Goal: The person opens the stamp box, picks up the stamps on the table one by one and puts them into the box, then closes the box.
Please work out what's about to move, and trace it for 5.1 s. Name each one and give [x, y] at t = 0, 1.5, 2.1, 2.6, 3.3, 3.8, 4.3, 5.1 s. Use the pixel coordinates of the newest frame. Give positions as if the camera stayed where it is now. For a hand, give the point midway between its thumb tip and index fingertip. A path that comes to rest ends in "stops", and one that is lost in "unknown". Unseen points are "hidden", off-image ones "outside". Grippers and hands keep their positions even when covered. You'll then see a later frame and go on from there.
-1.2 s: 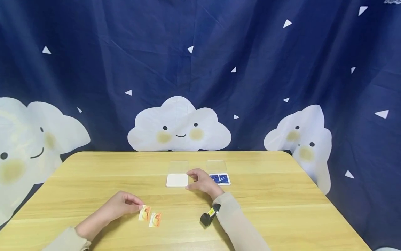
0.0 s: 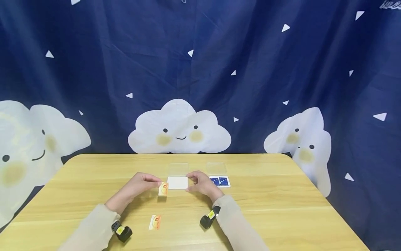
orange and white stamp: [163, 189] [183, 180] stops
left hand: [159, 185] [177, 176] [178, 178] [178, 178] [178, 177] [175, 175] [172, 175] [159, 198]

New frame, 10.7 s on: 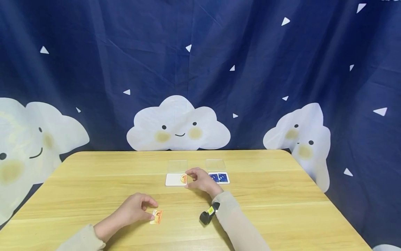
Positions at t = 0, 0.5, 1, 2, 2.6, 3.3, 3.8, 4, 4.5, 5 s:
orange and white stamp: [157, 217] [157, 217] [157, 217] [157, 217] [158, 216] [158, 217] [158, 215] [158, 215] [157, 208] [166, 187]
left hand: [154, 215] [154, 217] [155, 216] [154, 216] [155, 215] [154, 219] [153, 217] [154, 215] [153, 203] [161, 183]

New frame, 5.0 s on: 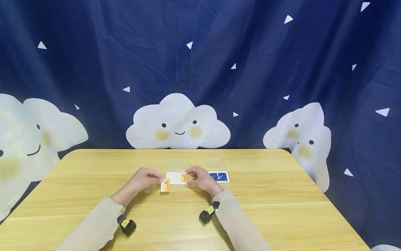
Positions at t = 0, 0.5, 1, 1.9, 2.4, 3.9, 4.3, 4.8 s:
orange and white stamp: [165, 185] [171, 176] stops
left hand: [161, 182] [166, 172] [167, 173] [171, 162] [171, 163] [165, 168] [167, 173] [169, 176]

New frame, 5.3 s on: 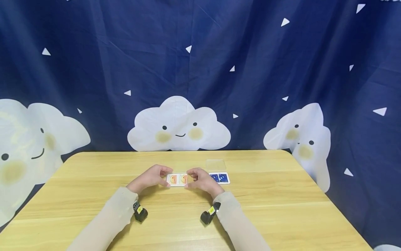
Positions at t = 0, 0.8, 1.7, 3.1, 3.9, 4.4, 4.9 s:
left hand: [170, 180] [169, 180] [165, 180] [167, 175] [187, 166] [200, 162] [207, 162]
right hand: [184, 181] [184, 181] [184, 181] [189, 176] [211, 174] [223, 174] [226, 177]

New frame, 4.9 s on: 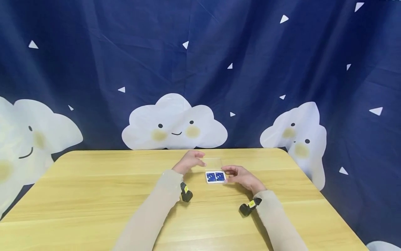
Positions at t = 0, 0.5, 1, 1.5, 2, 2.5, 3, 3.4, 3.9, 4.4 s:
left hand: [204, 161] [205, 163] [206, 164] [205, 164] [205, 166] [207, 175] stops

